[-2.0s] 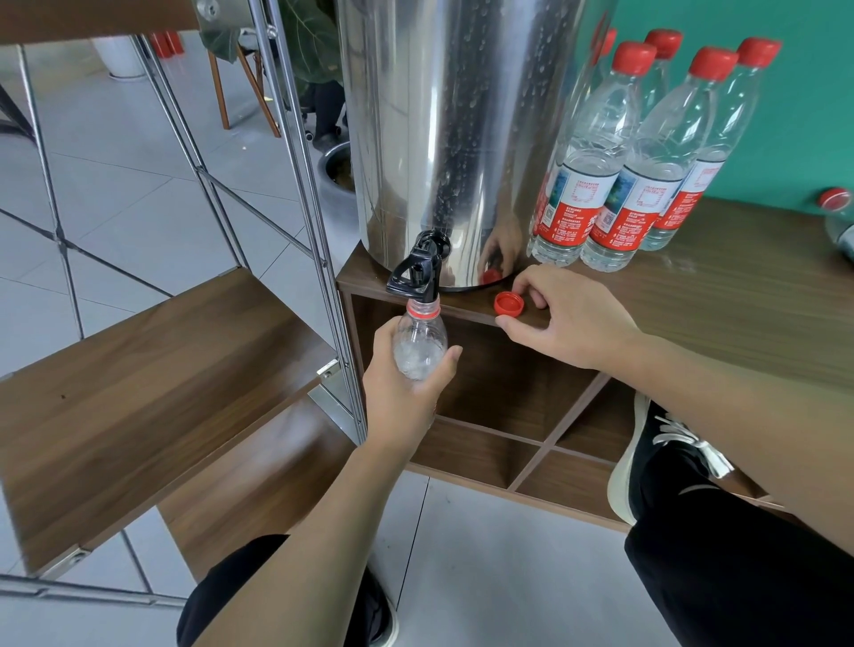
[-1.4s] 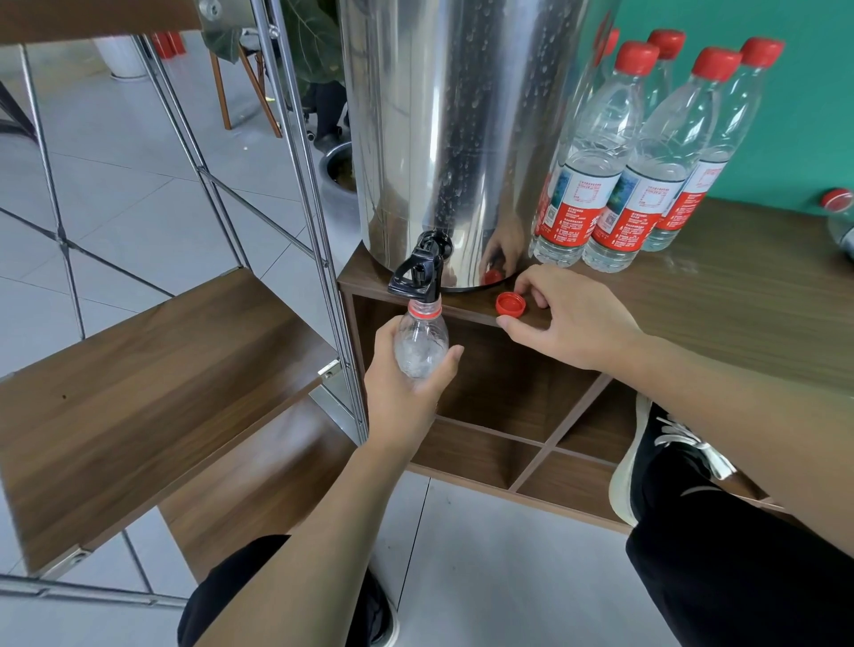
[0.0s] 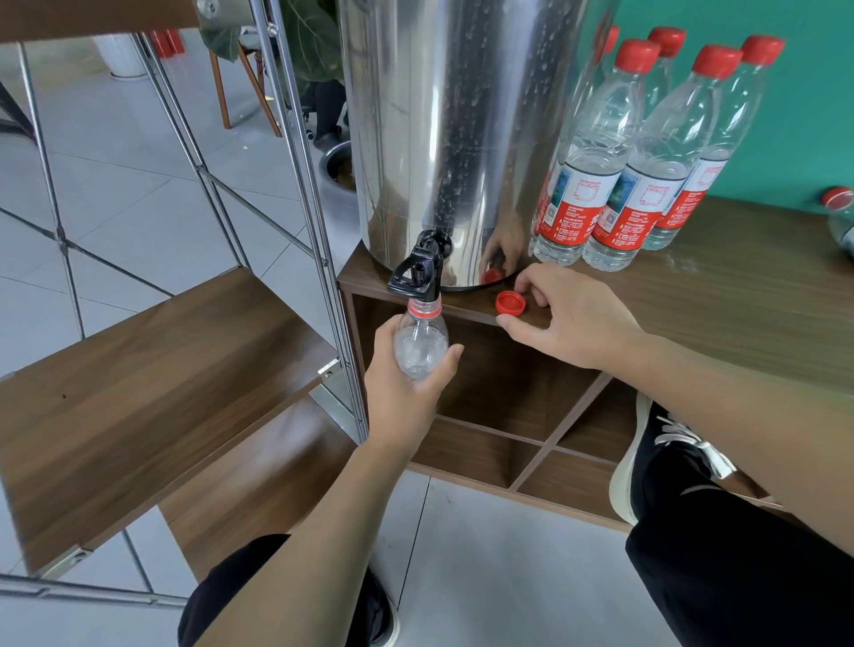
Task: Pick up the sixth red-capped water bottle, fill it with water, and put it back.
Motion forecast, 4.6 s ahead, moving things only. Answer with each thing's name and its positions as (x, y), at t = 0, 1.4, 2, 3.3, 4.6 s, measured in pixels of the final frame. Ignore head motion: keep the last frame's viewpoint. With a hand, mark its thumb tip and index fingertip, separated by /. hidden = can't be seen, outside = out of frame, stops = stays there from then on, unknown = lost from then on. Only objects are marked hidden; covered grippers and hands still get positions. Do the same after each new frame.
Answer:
right hand: (502, 318)/(519, 298) (506, 317)/(520, 288) (438, 285)/(446, 251) (419, 297)/(423, 265) (421, 296)/(426, 258)

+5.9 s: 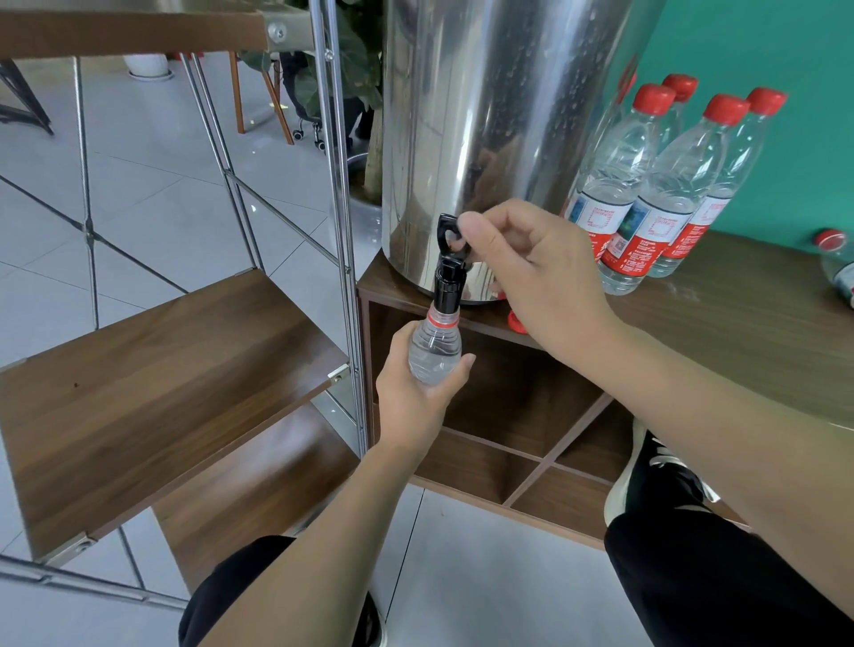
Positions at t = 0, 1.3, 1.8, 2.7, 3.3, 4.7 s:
clear water bottle with red label: (434, 354) (452, 387) (471, 404) (474, 407) (476, 398) (747, 266)
red bottle cap: (516, 323) (487, 343) (504, 360) (506, 367) (505, 361) (811, 169)
left hand: (470, 358)/(432, 322) (492, 401)/(460, 354) (509, 422)/(478, 370) (512, 427)/(485, 374) (514, 409)/(479, 361) (830, 262)/(767, 217)
right hand: (474, 216)/(469, 242) (481, 366)/(468, 330) (501, 381)/(473, 348) (502, 381)/(499, 359) (509, 341)/(522, 355) (743, 390)/(725, 384)

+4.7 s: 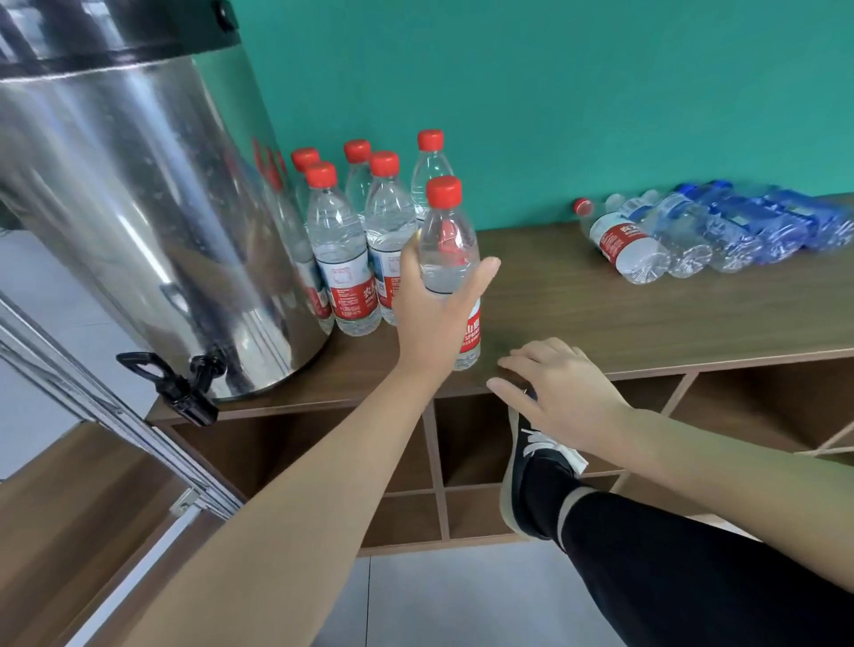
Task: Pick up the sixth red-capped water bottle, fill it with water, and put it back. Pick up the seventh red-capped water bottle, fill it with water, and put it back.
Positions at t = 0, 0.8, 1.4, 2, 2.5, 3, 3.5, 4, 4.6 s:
clear water bottle with red label: (450, 277) (450, 260) (436, 240) stops
red bottle cap: (444, 192) (447, 173) (429, 159) (421, 164) stops
red-capped water bottle with red label: (624, 244) (624, 244) (624, 244) (624, 244) (610, 229) (617, 229) (568, 262) (517, 284) (512, 310)
white-capped clear bottle: (670, 237) (670, 237) (670, 237) (670, 237) (670, 237) (669, 224) (620, 260) (570, 285) (577, 290)
white-capped clear bottle: (711, 232) (711, 232) (711, 232) (711, 232) (711, 232) (712, 219) (670, 255) (625, 281) (627, 235)
blue plastic bottle: (753, 223) (753, 223) (753, 223) (753, 223) (753, 223) (749, 207) (719, 239) (676, 259) (708, 265)
blue plastic bottle: (803, 217) (803, 217) (803, 217) (803, 217) (798, 190) (790, 186) (765, 215) (725, 233) (776, 261)
left hand: (489, 259)/(442, 235) (392, 355)/(377, 354) (388, 358)/(373, 358) (509, 305)/(499, 289) (676, 251)/(641, 217) (691, 250)/(653, 228) (635, 301)/(602, 268) (578, 339)/(546, 289) (545, 373)/(519, 313)
right hand: (494, 379)/(506, 370) (436, 332)/(461, 295) (440, 303)/(453, 281) (571, 264)/(572, 258) (769, 208)/(803, 192) (745, 222)/(761, 205) (705, 263)/(729, 242) (660, 280)/(691, 252) (553, 255)/(566, 248)

